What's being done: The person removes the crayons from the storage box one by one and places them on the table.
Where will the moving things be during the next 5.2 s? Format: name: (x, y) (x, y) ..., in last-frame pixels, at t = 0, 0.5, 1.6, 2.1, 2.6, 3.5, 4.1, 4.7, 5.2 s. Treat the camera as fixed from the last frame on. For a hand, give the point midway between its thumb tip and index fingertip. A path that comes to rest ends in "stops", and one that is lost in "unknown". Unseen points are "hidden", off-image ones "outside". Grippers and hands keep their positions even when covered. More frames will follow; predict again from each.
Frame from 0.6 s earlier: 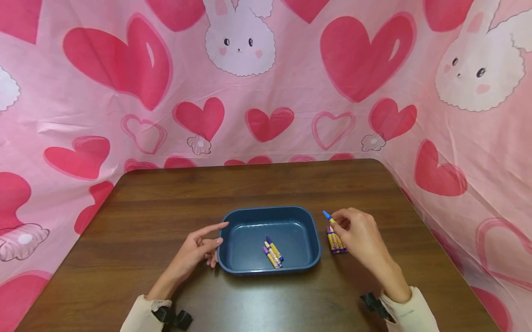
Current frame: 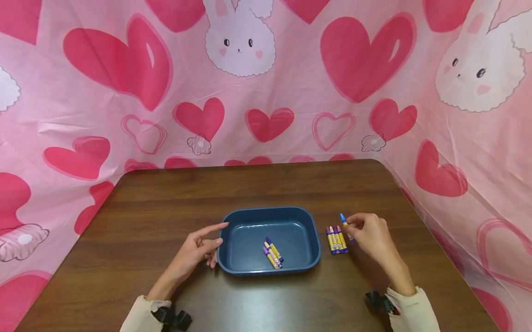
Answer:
light blue crayon: (347, 226) (347, 235) stops
right hand: (348, 227) (349, 236) (347, 239) (348, 240) (350, 235) (291, 222) (274, 250) stops

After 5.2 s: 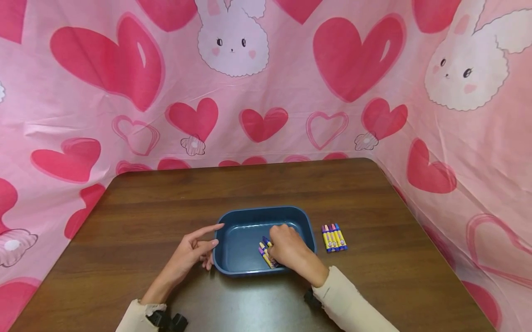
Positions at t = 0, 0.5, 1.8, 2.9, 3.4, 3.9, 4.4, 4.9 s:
dark blue crayon: (270, 246) (274, 241) (295, 232) (343, 226) (344, 234) stops
right hand: (273, 252) (275, 248) (294, 234) (346, 229) (350, 239) stops

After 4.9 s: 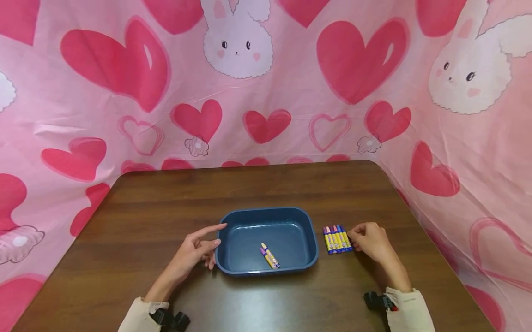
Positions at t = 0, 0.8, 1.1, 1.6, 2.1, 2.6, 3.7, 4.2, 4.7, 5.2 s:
cream crayon: (271, 255) (271, 255) (271, 255) (271, 255) (269, 254) (272, 256) (280, 241) (284, 231) (286, 225) (301, 225)
right hand: (352, 237) (307, 228) (281, 231) (273, 250) (267, 254) (267, 258) (273, 242) (278, 230) (282, 224) (298, 226)

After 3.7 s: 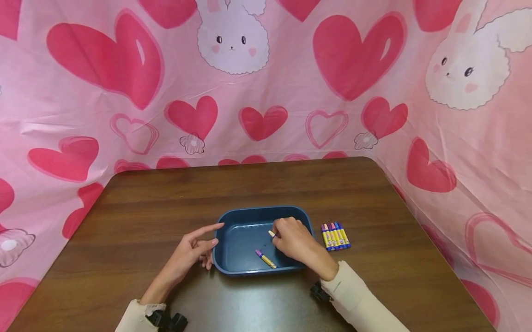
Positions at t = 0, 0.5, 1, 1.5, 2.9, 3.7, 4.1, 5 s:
cream crayon: (278, 240) (282, 230) (285, 223) (300, 223) (350, 219) (351, 230) stops
right hand: (272, 241) (276, 228) (280, 222) (296, 225) (347, 219) (349, 227) (349, 231) (352, 233)

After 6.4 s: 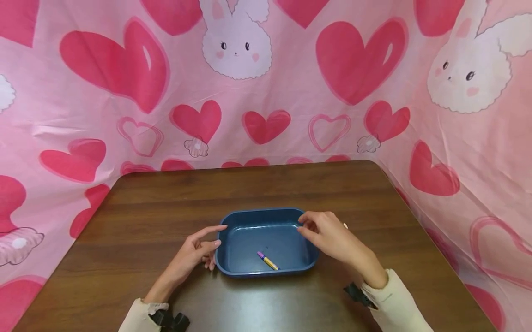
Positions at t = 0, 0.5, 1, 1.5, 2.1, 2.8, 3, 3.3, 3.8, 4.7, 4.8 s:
purple crayon: (268, 261) (268, 261) (268, 259) (269, 258) (278, 241) (290, 227) (295, 222) (301, 218) (315, 214) (352, 229) (352, 230)
right hand: (298, 229) (267, 250) (267, 263) (267, 261) (275, 244) (290, 230) (294, 226) (301, 221) (316, 216) (354, 231) (354, 232)

